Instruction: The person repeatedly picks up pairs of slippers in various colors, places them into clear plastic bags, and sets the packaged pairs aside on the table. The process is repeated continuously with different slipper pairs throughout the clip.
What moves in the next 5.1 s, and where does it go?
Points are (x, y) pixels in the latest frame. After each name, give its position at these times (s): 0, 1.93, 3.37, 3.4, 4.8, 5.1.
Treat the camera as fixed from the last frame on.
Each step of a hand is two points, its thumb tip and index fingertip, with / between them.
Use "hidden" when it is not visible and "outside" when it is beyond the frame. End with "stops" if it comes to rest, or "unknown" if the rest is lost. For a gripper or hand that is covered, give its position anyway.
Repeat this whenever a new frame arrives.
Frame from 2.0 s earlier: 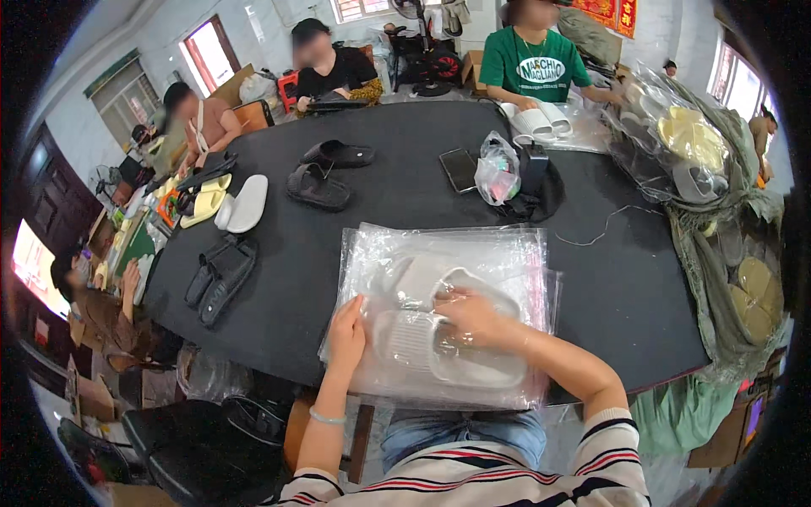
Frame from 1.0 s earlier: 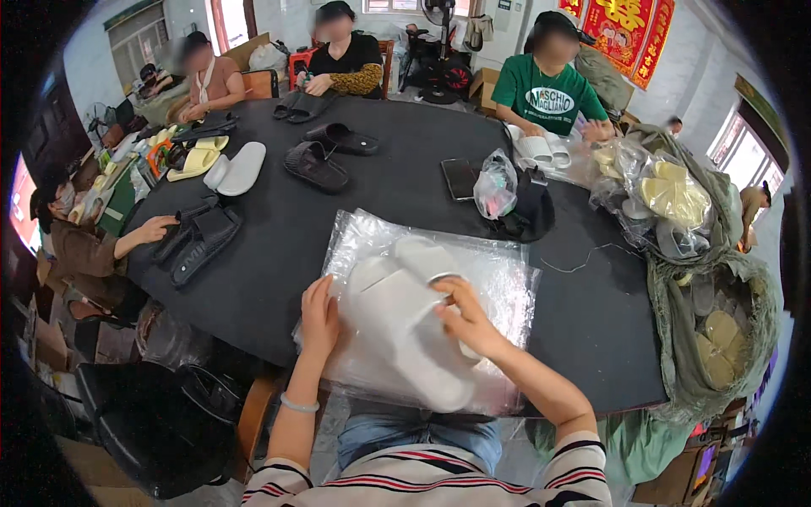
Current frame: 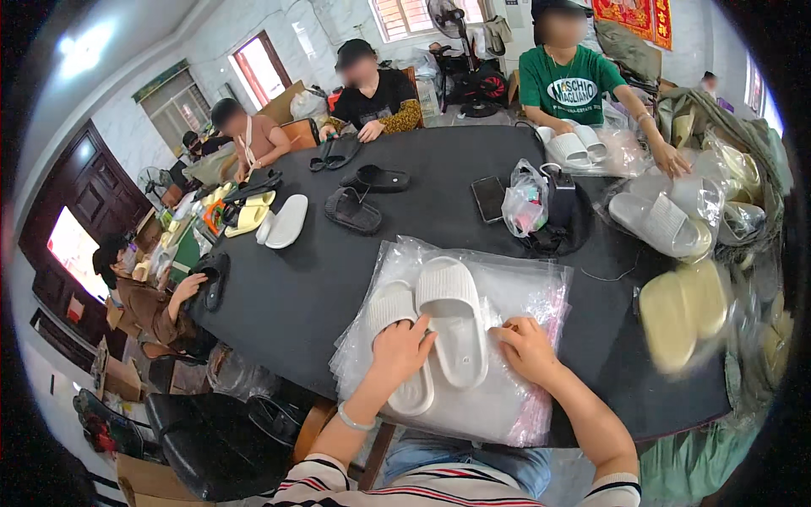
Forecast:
pair of light gray slippers: (428, 330) (247, 287) stops
pair of yellow slippers: (684, 314) (684, 314) (684, 314) (684, 314) (633, 354) (565, 334)
clear plastic bag: (684, 317) (684, 317) (684, 317) (684, 317) (475, 339) (465, 338)
left hand: (431, 337)/(425, 319) (375, 318)/(363, 292) (385, 334)/(384, 310) (384, 335)/(384, 311) (427, 349)/(405, 312) (415, 341)/(403, 312)
right hand: (505, 345)/(495, 333) (520, 325)/(537, 292) (595, 297)/(589, 291) (595, 309)/(590, 304) (646, 357)/(648, 350) (595, 338)/(599, 333)

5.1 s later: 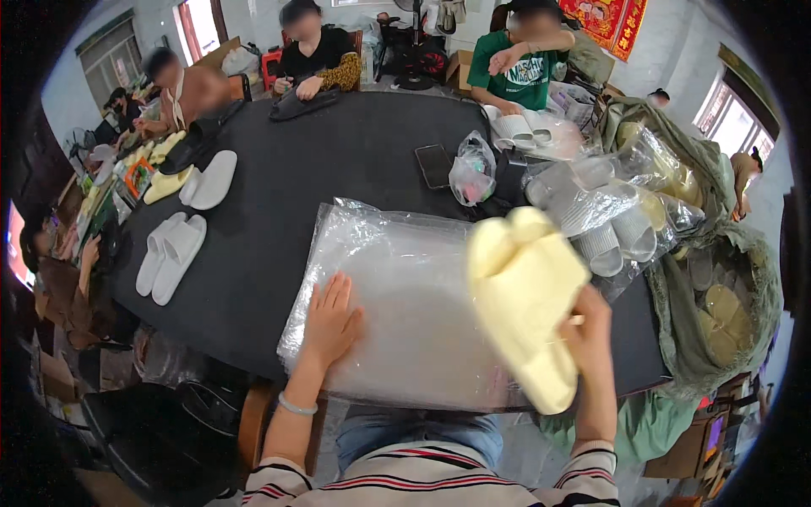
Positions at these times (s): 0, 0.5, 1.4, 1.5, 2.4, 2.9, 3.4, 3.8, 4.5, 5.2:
pair of yellow slippers: (528, 302) (423, 315) (265, 286) (245, 285) (174, 250) stops
pair of light gray slippers: (579, 198) (579, 198) (579, 198) (579, 198) (579, 198) (579, 198) (583, 202) (585, 199) (417, 269) (415, 288)
clear plastic bag: (579, 198) (579, 198) (579, 198) (579, 198) (579, 198) (579, 198) (582, 204) (580, 201) (421, 263) (411, 290)
left hand: (361, 310)/(345, 280) (354, 316)/(347, 288) (264, 297)/(261, 288) (251, 297)/(244, 280) (208, 251)/(186, 235) (355, 269)/(354, 237) (359, 268)/(352, 237) (358, 270)/(351, 238) (335, 243)/(341, 236) (345, 271)/(346, 250)
right hand: (556, 305)/(557, 302) (486, 285)/(482, 276) (468, 312)/(466, 285) (469, 311)/(466, 285) (464, 312)/(463, 287) (449, 328)/(445, 293) (581, 227)/(577, 194) (618, 231)/(616, 192) (465, 364)/(439, 314) (449, 310)/(437, 283)

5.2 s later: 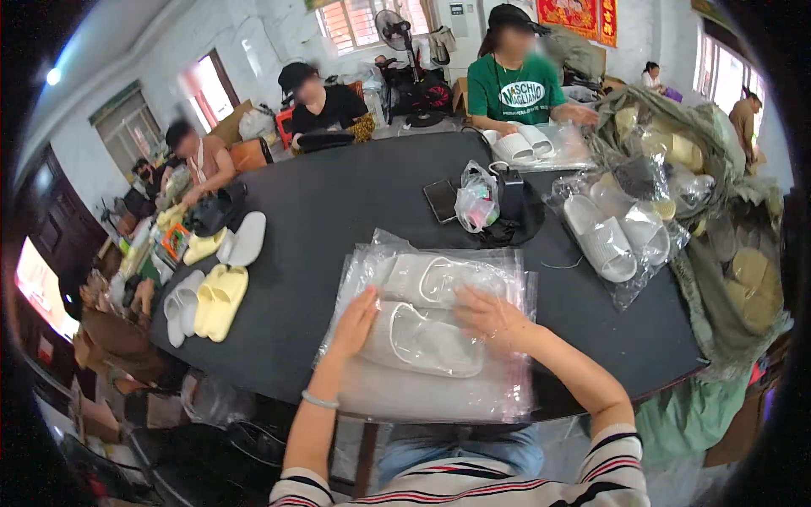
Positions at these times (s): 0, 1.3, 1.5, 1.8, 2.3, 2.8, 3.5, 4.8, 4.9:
pair of light gray slippers: (433, 314) (588, 314) (548, 294) (435, 317) (446, 316) (314, 324) (270, 309) (226, 295) (226, 295)
pair of yellow slippers: hidden hidden hidden hidden hidden hidden (620, 121) (617, 251) (622, 264)
clear plastic bag: (433, 317) (439, 332) stops
clear plastic bag: hidden hidden hidden hidden hidden hidden (620, 121) (619, 252) (621, 264)
left hand: (373, 307)/(373, 288) (401, 328)/(375, 295) (397, 326)/(376, 294) (340, 302)/(348, 290) (434, 330)/(446, 313) (294, 331)/(295, 327) (280, 357)/(263, 331) unknown
right hand: (470, 331)/(456, 307) (599, 314)/(595, 298) (579, 303)/(572, 288) (450, 311)/(459, 305) (501, 282)/(487, 286) (498, 287)/(486, 295) (497, 297)/(490, 294) (603, 276)/(614, 255) (611, 271)/(621, 256)

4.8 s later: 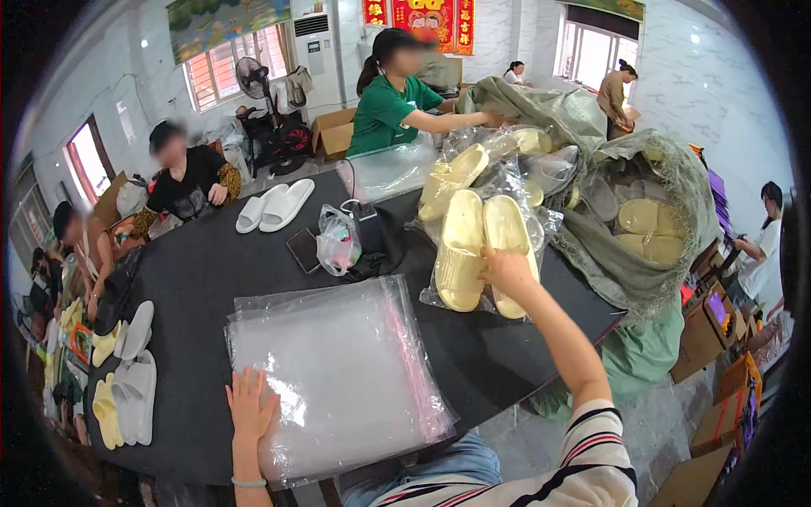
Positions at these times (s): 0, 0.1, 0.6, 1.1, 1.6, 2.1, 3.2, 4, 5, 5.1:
pair of yellow slippers: (484, 252) (492, 263) (324, 355) (320, 365) (317, 384) (327, 377) (308, 378) (314, 382) (173, 410) (168, 410)
clear plastic bag: (487, 252) (492, 263) (342, 357) (336, 366) (334, 384) (337, 377) (329, 381) stops
right hand: (478, 278)/(483, 255) (484, 272)/(490, 255) (426, 287)/(407, 272) (415, 392)/(395, 367) (383, 396)/(362, 369) (345, 395)/(322, 385) (345, 383)/(329, 369) (370, 346)/(364, 337) (379, 355)/(369, 336) (380, 354)/(369, 336)

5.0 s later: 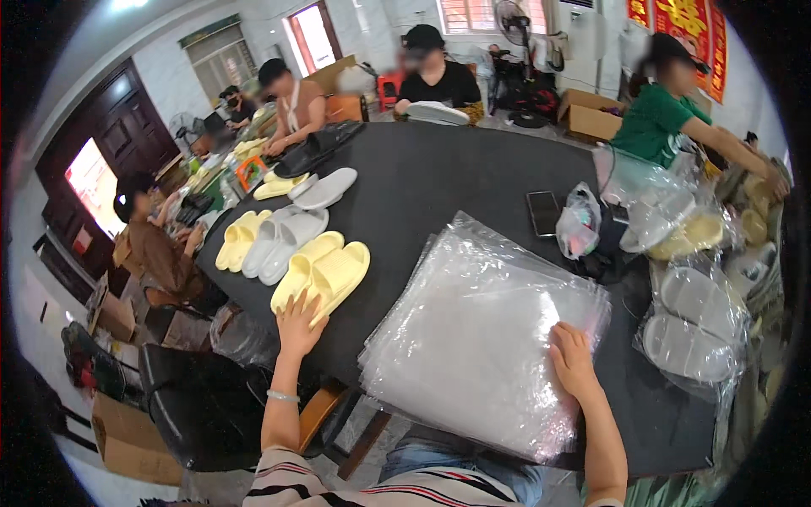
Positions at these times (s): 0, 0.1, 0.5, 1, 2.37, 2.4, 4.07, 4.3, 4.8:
pair of yellow slippers: (322, 275) (316, 272) (299, 248) (301, 256) stops
pair of light gray slippers: (694, 323) (694, 323) (694, 323) (694, 323) (603, 323) (582, 323) (575, 335) (505, 336) (500, 341)
clear plastic bag: (694, 326) (694, 326) (694, 326) (694, 326) (607, 311) (588, 312) (496, 342) stops
left hand: (325, 318)/(317, 297) (320, 310)/(311, 290) (307, 280)/(296, 262) (415, 298)/(409, 274) (424, 319)/(414, 282) (423, 319)/(412, 282) (461, 347)/(453, 303) (433, 320)/(430, 292) (525, 349)/(511, 333)
right hand: (554, 350)/(558, 329) (554, 350)/(558, 328) (550, 350)/(555, 328) (578, 329)/(599, 304) (753, 280)/(723, 237) (728, 287)/(695, 250) (610, 349)/(613, 361) (525, 348)/(537, 351) (580, 337)/(564, 338)

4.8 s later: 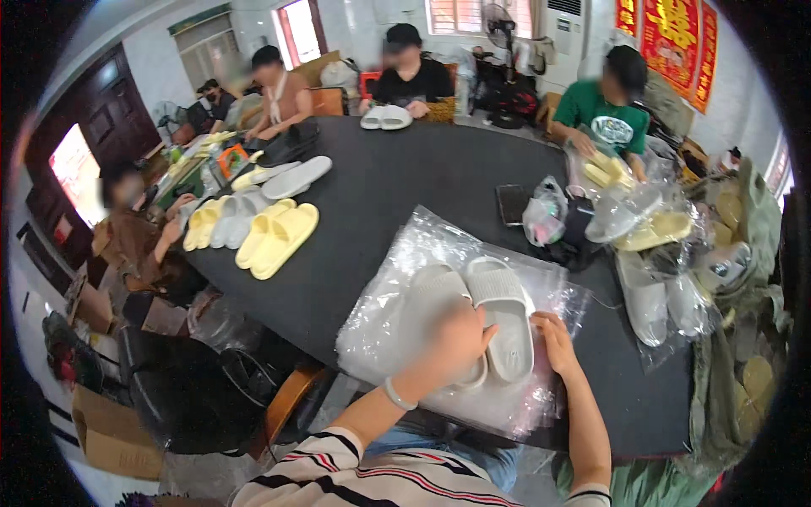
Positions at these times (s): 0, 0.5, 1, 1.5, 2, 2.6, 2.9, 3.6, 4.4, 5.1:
pair of light gray slippers: (469, 321) (336, 257) stops
pair of light gray slippers: (664, 299) (664, 299) (664, 299) (656, 301) (656, 318) (544, 314) (544, 314) (523, 320) (482, 332) (469, 329)
clear plastic bag: (665, 305) (665, 305) (665, 305) (655, 307) (656, 324) (542, 317) (542, 317) (522, 321) (471, 332) (459, 328)
left hand: (493, 329)/(479, 315) (333, 264)/(332, 261) (344, 283)/(330, 257) (405, 296)/(407, 265) (438, 312)/(439, 280) (441, 313)/(439, 279) (446, 296)/(440, 287) (424, 264)/(428, 261) (400, 297)/(399, 269) (405, 300)/(399, 273)
right hand: (548, 321)/(532, 322) (539, 327)/(528, 323) (543, 331)/(543, 314) (674, 324)/(672, 328) (667, 368)/(662, 351) (454, 390)/(443, 326) (622, 317)/(628, 307) (613, 345)/(616, 321) (575, 309)/(576, 311) (469, 336)/(473, 319)

